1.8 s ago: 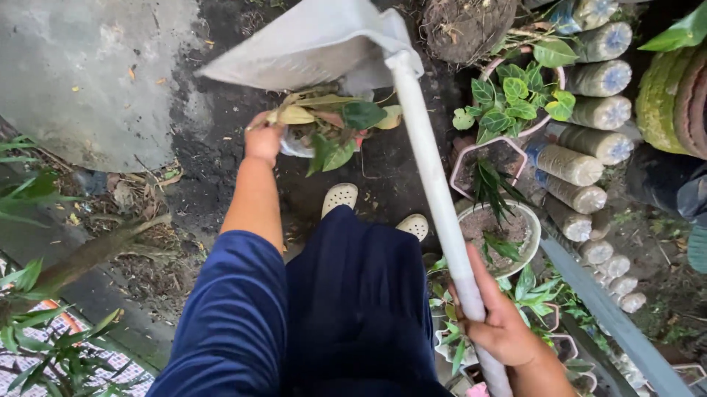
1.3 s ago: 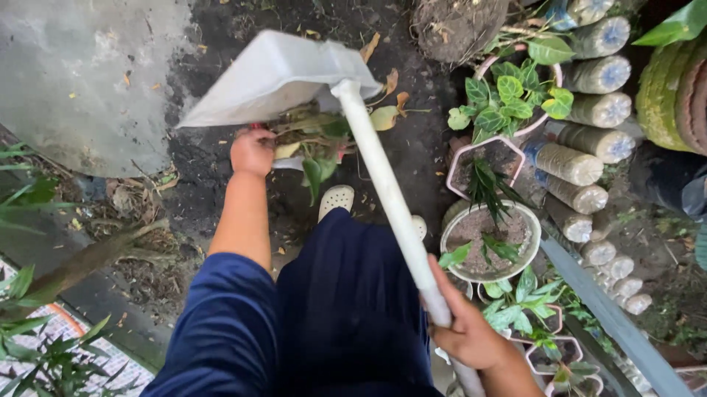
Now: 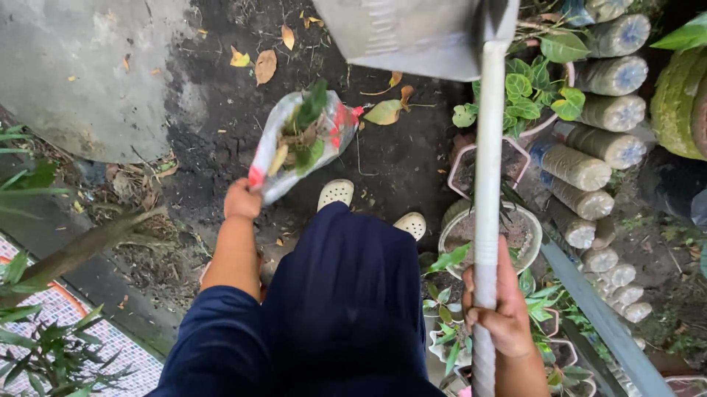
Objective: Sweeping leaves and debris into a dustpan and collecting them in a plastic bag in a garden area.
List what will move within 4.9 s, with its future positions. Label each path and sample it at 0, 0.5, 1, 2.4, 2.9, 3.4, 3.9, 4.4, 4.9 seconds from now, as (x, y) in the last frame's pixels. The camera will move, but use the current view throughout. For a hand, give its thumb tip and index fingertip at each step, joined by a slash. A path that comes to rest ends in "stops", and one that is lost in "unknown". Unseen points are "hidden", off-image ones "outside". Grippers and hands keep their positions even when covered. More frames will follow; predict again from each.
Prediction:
white long-handled dustpan: (447, 39) (376, 49) stops
clear plastic bag with red print: (304, 138) (312, 158) (310, 151) (398, 222) (428, 221) (444, 218) (429, 217) (441, 207) (437, 212)
left hand: (258, 190)/(253, 186) (272, 214)/(268, 207) (272, 207)/(263, 187) (389, 200)/(388, 190) (426, 210)/(429, 200) (444, 209)/(443, 201) (411, 221)/(430, 212) (433, 227)/(431, 218) (436, 218)/(438, 217)
right hand: (478, 316)/(499, 236) (443, 167)/(416, 162) (351, 148)/(357, 139) (442, 280)/(449, 284) (448, 261)/(451, 258) (483, 251)/(503, 239) (476, 237)/(474, 229) (489, 242)/(490, 238) (435, 264)/(440, 266)

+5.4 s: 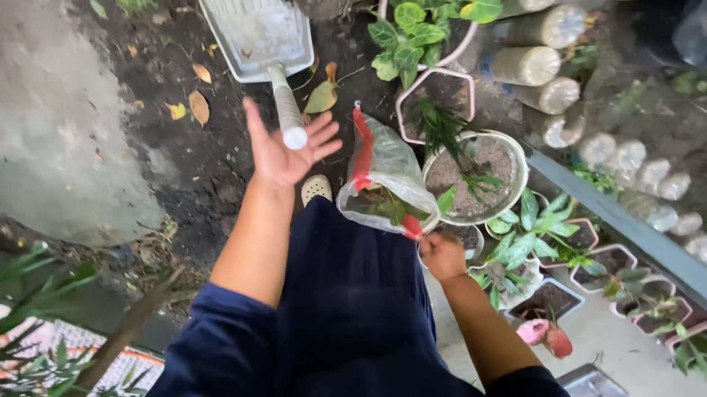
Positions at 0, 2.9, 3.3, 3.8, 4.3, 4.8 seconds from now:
white long-handled dustpan: (265, 50) (201, 169) (201, 210) (220, 248) (229, 247) (241, 195)
stick broom with red and orange handle: hidden hidden outside (439, 313) (442, 315) (394, 307)
left hand: (254, 106)/(313, 112) outside/(183, 384) (144, 389)/(149, 385) outside (175, 382)/(188, 373) (208, 293)/(215, 282)

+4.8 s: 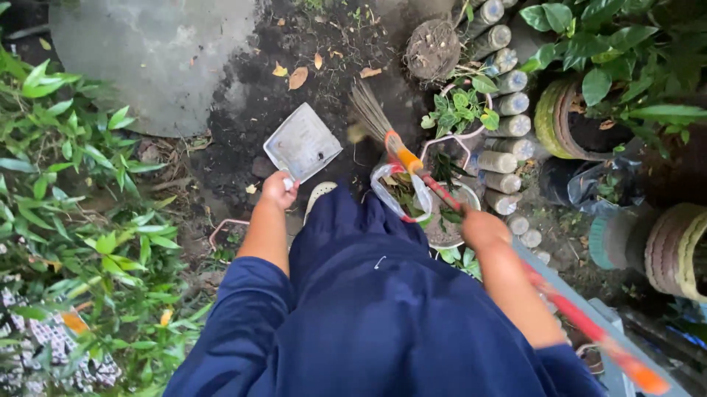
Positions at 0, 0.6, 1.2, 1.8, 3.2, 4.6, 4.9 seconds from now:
white long-handled dustpan: (300, 147) (292, 146) (284, 140) (280, 138) (264, 238) (266, 304) (264, 316)
stick broom with red and orange handle: (437, 190) (415, 197) (411, 157) (389, 195) (418, 127) (331, 270) (360, 281)
left hand: (288, 173)/(290, 172) (290, 162)/(291, 162) (291, 151)/(294, 151) (292, 157)/(296, 158) (273, 293)/(280, 286) (277, 355)/(285, 347) (275, 365)/(283, 357)
right hand: (469, 220)/(462, 209) (454, 227)/(449, 214) (429, 168)/(432, 168) (426, 225)/(420, 212) (469, 134)/(476, 123) (381, 287)/(388, 273) (437, 321)/(450, 305)

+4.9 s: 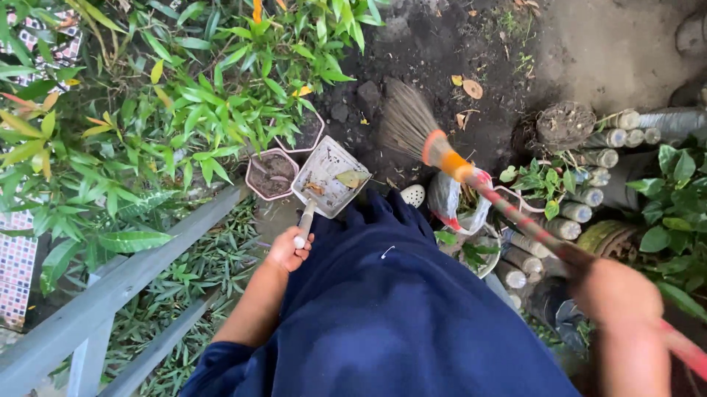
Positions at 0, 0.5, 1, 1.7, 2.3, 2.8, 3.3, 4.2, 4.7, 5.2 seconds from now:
white long-handled dustpan: (328, 182) (330, 187) (317, 186) (298, 189) (300, 183) (289, 179) (314, 173) (422, 104) (436, 96) (459, 86)
stick broom with red and orange handle: (495, 200) (493, 235) (489, 233) (449, 236) (442, 241) (483, 243) (481, 231) (609, 176) (595, 168) (593, 193)
left hand: (303, 228)/(310, 229) (294, 232)/(303, 234) (271, 244)/(280, 246) (244, 274)/(256, 271) (218, 285)/(236, 277) (207, 285)/(227, 273) (240, 261)/(256, 258) (354, 178)/(364, 181) (378, 163)/(385, 167) (401, 139)/(406, 143)
right hand: (565, 265)/(575, 263) (541, 296)/(533, 277) (543, 273)/(543, 269) (498, 271)/(501, 267) (474, 279)/(471, 268) (511, 299)/(511, 281) (516, 266)/(514, 260) (645, 221)/(648, 226) (626, 204)/(619, 206) (642, 229)/(632, 222)

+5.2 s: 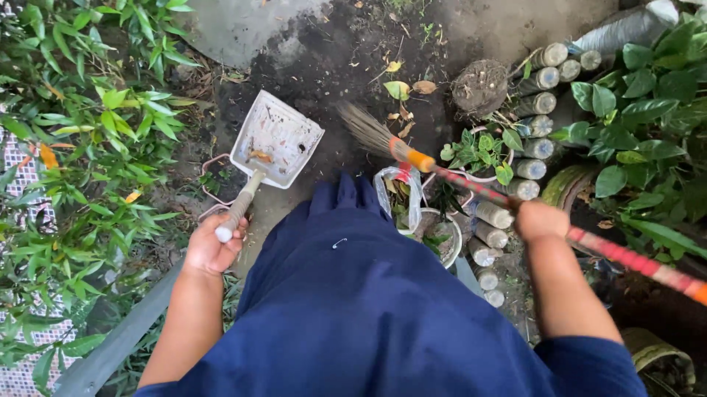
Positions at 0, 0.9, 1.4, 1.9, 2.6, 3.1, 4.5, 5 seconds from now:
white long-handled dustpan: (274, 143) (321, 69) (334, 46) (332, 43) (325, 32) (323, 31) (339, 62) (317, 19)
stick broom with red and orange handle: (470, 185) (464, 187) (385, 142) (419, 106) (398, 108) (358, 115) (380, 161) (425, 68)
left hand: (226, 217)/(239, 214) (290, 89)/(293, 95) (321, 64)/(322, 66) (322, 51)/(323, 54) (305, 37)/(306, 39) (296, 42)/(298, 44) (307, 67)/(308, 72) (281, 22)/(287, 30)
right hand: (521, 212)/(515, 204) (481, 248)/(486, 234) (382, 197)/(392, 187) (411, 158)/(421, 152) (396, 171)/(404, 158) (355, 198)/(370, 171) (369, 223)/(384, 207) (420, 132)/(431, 113)

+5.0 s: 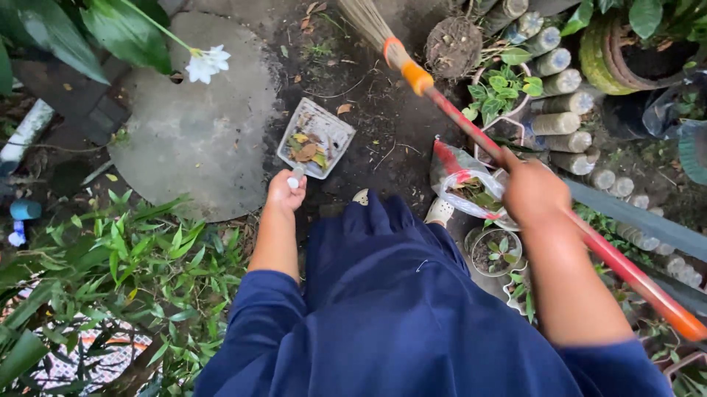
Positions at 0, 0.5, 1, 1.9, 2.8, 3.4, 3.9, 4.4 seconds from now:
white long-handled dustpan: (314, 141) (297, 141) (299, 142) (295, 156) (236, 106) (228, 104) stops
stick broom with red and orange handle: (464, 124) (426, 171) (409, 188) (501, 132) outside outside outside (320, 34)
left hand: (294, 170)/(301, 169) (290, 158)/(292, 158) (291, 167)/(293, 167) (264, 208)/(279, 204) (206, 129)/(215, 130) stops
right hand: (514, 179)/(503, 153) (490, 224)/(471, 192) (455, 224)/(447, 209) (572, 215)/(571, 188) (374, 13)/(380, 14) outside outside (377, 27)/(353, 25)

